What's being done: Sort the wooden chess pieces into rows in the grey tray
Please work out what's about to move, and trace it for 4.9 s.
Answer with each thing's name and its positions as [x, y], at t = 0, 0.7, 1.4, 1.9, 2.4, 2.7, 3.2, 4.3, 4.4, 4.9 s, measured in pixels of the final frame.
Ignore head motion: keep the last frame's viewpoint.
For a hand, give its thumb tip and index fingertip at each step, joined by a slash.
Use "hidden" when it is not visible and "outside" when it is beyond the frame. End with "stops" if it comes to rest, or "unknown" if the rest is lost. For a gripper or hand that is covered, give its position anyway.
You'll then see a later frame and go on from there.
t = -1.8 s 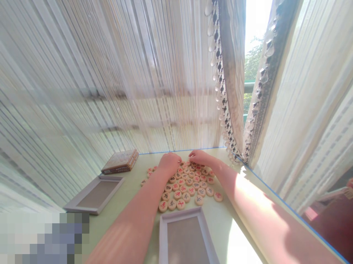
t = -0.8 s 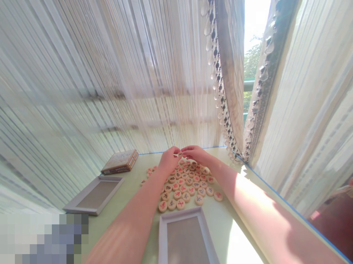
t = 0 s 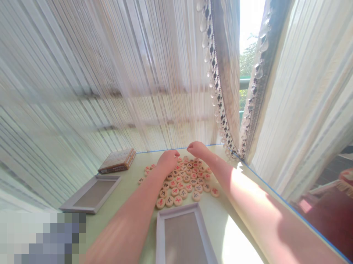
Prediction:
round wooden chess piece: hidden hidden hidden [170, 167] [168, 161] [159, 164] [155, 159] [156, 161] stops
left hand: [176, 156]/[179, 156] [144, 161]/[151, 158] [142, 174]/[145, 164] [145, 172]/[148, 165] [149, 164]/[152, 162] [156, 164]/[154, 159] [156, 162]/[155, 157] [153, 162]/[154, 158] [154, 163]/[155, 157] [156, 164]/[157, 159]
right hand: [188, 152]/[186, 153] [170, 167]/[170, 167] [170, 167]/[170, 166] [170, 169]/[172, 169] [167, 165]/[166, 163] [158, 166]/[160, 164] [159, 160]/[156, 159] [155, 159]/[160, 163] [155, 159]/[160, 164] [156, 164]/[157, 159]

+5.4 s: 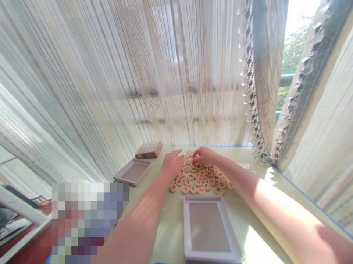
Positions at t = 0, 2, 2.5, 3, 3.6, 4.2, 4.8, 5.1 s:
grey cardboard tray: [208, 226] [208, 226] [208, 226] [208, 226] [208, 226] [209, 226] [213, 213] [213, 209]
pile of wooden chess pieces: [196, 176] [197, 171] [203, 172] stops
left hand: [183, 156]/[183, 151] [174, 157]/[178, 155] [185, 178]/[179, 157] [179, 188]/[181, 161] [181, 190]/[183, 163] [190, 166]/[192, 163] [171, 161]/[175, 157] [169, 163]/[174, 158]
right hand: [193, 163]/[193, 159] [218, 171]/[222, 164] [235, 184]/[235, 186] [232, 178]/[228, 178] [217, 185]/[221, 185] [212, 194]/[211, 195] [214, 188]/[213, 189] [214, 185]/[213, 186]

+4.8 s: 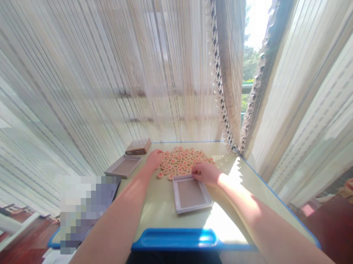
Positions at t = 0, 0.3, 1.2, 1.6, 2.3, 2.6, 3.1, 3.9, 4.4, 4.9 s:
round wooden chess piece: hidden hidden hidden hidden hidden hidden [170, 155] [186, 162] [185, 185] [180, 184]
left hand: [158, 156]/[162, 153] [157, 158]/[161, 154] [163, 153]/[164, 146] [168, 156]/[168, 151] [169, 154]/[170, 154] [169, 153]/[169, 152] [172, 157]/[173, 151] [185, 166]/[183, 166] [173, 175]/[171, 175] [176, 178]/[175, 180]
right hand: [194, 175]/[193, 177] [194, 173]/[193, 174] [193, 173]/[191, 174] [193, 174]/[190, 175] [193, 173]/[190, 174] [192, 173]/[189, 175] [192, 170]/[188, 170] [188, 165]/[188, 162] [183, 184]/[186, 184] [183, 186]/[183, 185]

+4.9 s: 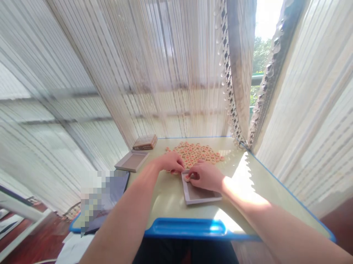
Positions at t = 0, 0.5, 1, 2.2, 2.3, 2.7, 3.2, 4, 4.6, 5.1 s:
round wooden chess piece: hidden hidden hidden hidden hidden hidden hidden [176, 151] [188, 154] [190, 159]
left hand: [183, 172]/[182, 173] [183, 172]/[181, 174] [184, 172]/[182, 174] [175, 156]/[174, 158] [175, 153]/[174, 153] [177, 153]/[177, 153] [178, 153]/[179, 152] [177, 154]/[180, 151] [189, 157]/[190, 154] [189, 161]/[192, 159]
right hand: [190, 179]/[190, 178] [185, 176]/[185, 178] [187, 176]/[186, 176] [193, 169]/[193, 169] [193, 169]/[193, 170] [192, 168]/[193, 169] [192, 166]/[192, 167] [191, 165]/[191, 165] [193, 159]/[191, 153] [191, 164]/[188, 160]

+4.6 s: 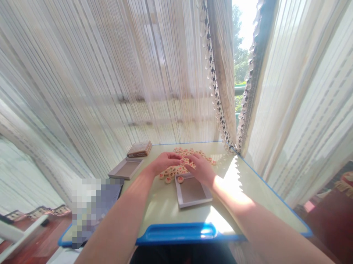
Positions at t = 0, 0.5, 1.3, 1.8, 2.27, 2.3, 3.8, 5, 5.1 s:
round wooden chess piece: [181, 160] [183, 165] [182, 178] stops
left hand: [182, 163]/[183, 160] [182, 167]/[185, 165] [174, 172]/[174, 173] [177, 176]/[176, 178] stops
right hand: [186, 165]/[184, 159] [185, 170]/[181, 166] [182, 181]/[182, 179] [185, 181]/[185, 179] [185, 178]/[187, 179] [185, 178]/[187, 179] [182, 180]/[182, 179] stops

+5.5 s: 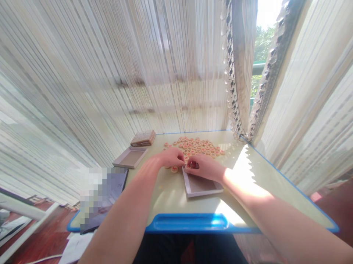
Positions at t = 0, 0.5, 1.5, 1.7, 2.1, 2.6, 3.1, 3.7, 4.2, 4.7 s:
left hand: [183, 165]/[182, 167] [184, 165]/[183, 166] [184, 165]/[183, 166] [183, 165]/[183, 166] [184, 165]/[183, 168] [181, 161]/[181, 164] [184, 149]/[186, 148] [173, 152]/[178, 146] [174, 152]/[181, 145] [179, 156]/[190, 154]
right hand: [188, 170]/[190, 169] [195, 168]/[191, 166] [192, 169]/[190, 166] [194, 168]/[190, 165] [193, 167]/[190, 165] [195, 161]/[193, 161] [197, 151]/[195, 156] [205, 146]/[200, 147] [207, 148]/[201, 148] [205, 150]/[201, 151]

